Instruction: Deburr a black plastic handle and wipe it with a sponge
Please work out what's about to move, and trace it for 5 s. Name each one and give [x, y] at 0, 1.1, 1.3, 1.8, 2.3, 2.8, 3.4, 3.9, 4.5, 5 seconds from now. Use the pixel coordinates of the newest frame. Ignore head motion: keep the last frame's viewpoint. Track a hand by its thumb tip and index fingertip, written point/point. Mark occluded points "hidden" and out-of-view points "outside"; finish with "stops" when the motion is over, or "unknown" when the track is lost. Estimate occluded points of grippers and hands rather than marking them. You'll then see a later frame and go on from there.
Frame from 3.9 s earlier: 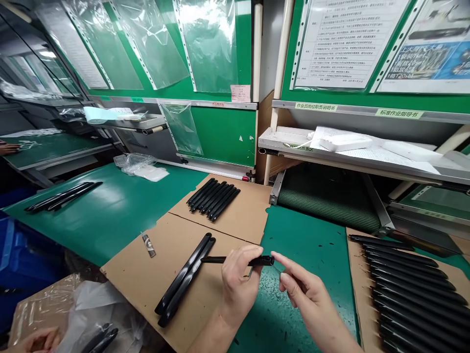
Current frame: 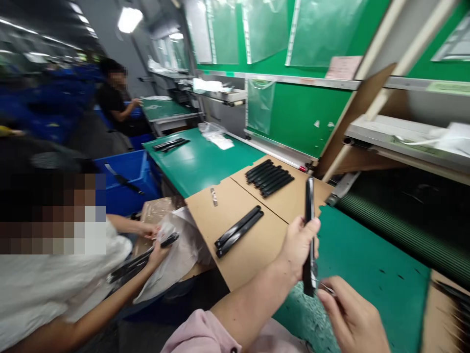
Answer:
long black plastic handle: [309, 235] [315, 235] [309, 230] [323, 243] [319, 230] [292, 238] [314, 227] [324, 246] [328, 247] [353, 269]
pink-handled deburring knife: hidden [357, 304] [334, 311] [349, 286] [363, 275] [368, 274] [374, 272] [362, 293] [366, 288] [457, 227]
left hand: [321, 219]/[317, 225] [322, 216]/[323, 222] [310, 208]/[319, 218] [319, 215]/[332, 231] [326, 225]/[326, 239] [338, 239]/[331, 240] [319, 217]/[323, 225] [321, 214]/[328, 239] [329, 215]/[331, 240] [357, 251]/[349, 277]

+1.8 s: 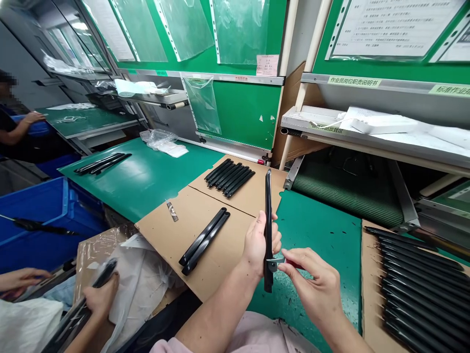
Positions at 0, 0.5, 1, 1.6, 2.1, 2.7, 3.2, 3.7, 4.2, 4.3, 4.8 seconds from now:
long black plastic handle: [268, 231] [261, 222] [234, 238] [257, 220] [269, 234] [272, 234] [292, 246] [281, 241] [274, 244] [274, 244] [278, 251]
pink-handled deburring knife: [292, 262] [304, 248] [307, 245] [310, 242] [302, 264] [304, 258] [350, 189] [324, 242] [314, 263] [312, 262] [327, 247]
left hand: [261, 207]/[275, 218] [266, 215]/[269, 227] [273, 225]/[269, 228] [258, 209]/[266, 215] [261, 206]/[273, 226] [267, 205]/[276, 226] [291, 230]/[292, 254] [284, 246]/[278, 247] [274, 242]/[271, 249] [273, 243]/[270, 248] [282, 257]/[274, 259]
right hand: [284, 263]/[282, 253] [283, 245]/[292, 259] [295, 240]/[290, 231] [306, 241]/[298, 232] [267, 264]/[285, 271] [289, 258]/[286, 249] [335, 185]/[331, 182] [305, 253]/[305, 239] [299, 299]/[317, 275] [298, 290]/[317, 273] [296, 250]/[307, 256]

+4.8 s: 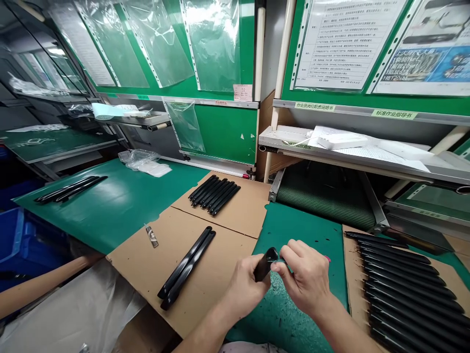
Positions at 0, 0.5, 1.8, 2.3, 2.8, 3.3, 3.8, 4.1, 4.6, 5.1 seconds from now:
long black plastic handle: [261, 270] [248, 295] [243, 236] [256, 252] [263, 260] [269, 261] [279, 265] [252, 266] [217, 222] [232, 228]
pink-handled deburring knife: [303, 260] [297, 264] [278, 282] [284, 246] [316, 226] [309, 230] [315, 234] [305, 251] [275, 265] [282, 263]
left hand: [266, 275]/[257, 278] [266, 278]/[263, 280] [237, 216]/[249, 221] [250, 229]/[263, 239] [258, 242]/[273, 256] [264, 250]/[277, 265] [273, 256]/[284, 271] [272, 259]/[265, 230] [213, 215]/[223, 221] [236, 216]/[238, 225]
right hand: [274, 267]/[287, 271] [263, 258]/[277, 265] [269, 287]/[262, 277] [276, 246]/[272, 237] [300, 219]/[302, 210] [296, 227]/[296, 220] [310, 209]/[298, 213] [309, 216]/[297, 229] [263, 266]/[259, 263] [263, 267]/[263, 266]

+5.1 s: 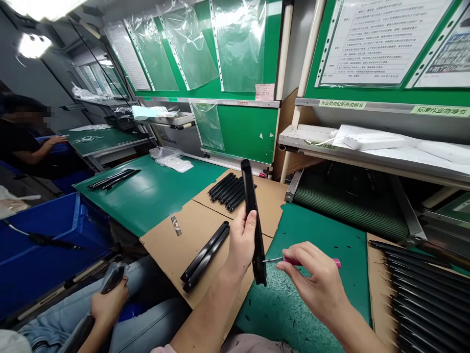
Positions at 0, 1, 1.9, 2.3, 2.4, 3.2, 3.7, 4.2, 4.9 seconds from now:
long black plastic handle: [253, 222] [265, 235] [272, 253] [281, 260] [282, 260] [282, 259] [285, 264] [275, 259] [261, 227]
pink-handled deburring knife: [303, 261] [313, 275] [323, 235] [338, 226] [340, 226] [331, 226] [327, 235] [333, 232] [307, 286]
left hand: [257, 211]/[258, 220] [268, 212]/[280, 214] [270, 230]/[287, 241] [281, 246]/[293, 262] [283, 247]/[294, 264] [278, 250]/[295, 270] [280, 257]/[295, 281] [272, 249]/[290, 264] [268, 224]/[265, 219]
right hand: [282, 262]/[282, 262] [282, 273]/[294, 285] [310, 229]/[303, 217] [313, 216]/[310, 207] [316, 216]/[313, 208] [320, 219]/[312, 215] [310, 223]/[305, 225] [317, 229]/[316, 229] [293, 260]/[290, 268]

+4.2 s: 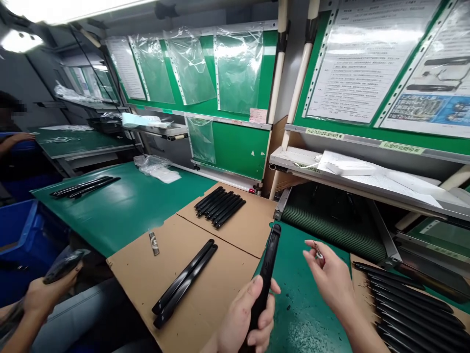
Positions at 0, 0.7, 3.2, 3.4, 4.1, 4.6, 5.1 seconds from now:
long black plastic handle: [263, 286] [250, 250] [271, 265] [277, 264] [262, 268] [230, 234] [233, 231]
pink-handled deburring knife: [319, 256] [296, 317] hidden hidden hidden hidden hidden
white sponge block: [410, 183] [410, 183] hidden hidden [277, 240] [262, 322] [275, 288]
left hand: [261, 276]/[278, 293] [258, 247]/[254, 241] [265, 254]/[268, 249] [269, 253]/[276, 249] [261, 246]/[267, 243] [225, 223]/[227, 217] [235, 228]/[226, 217]
right hand: [305, 252]/[304, 252] [282, 287]/[278, 296] unknown

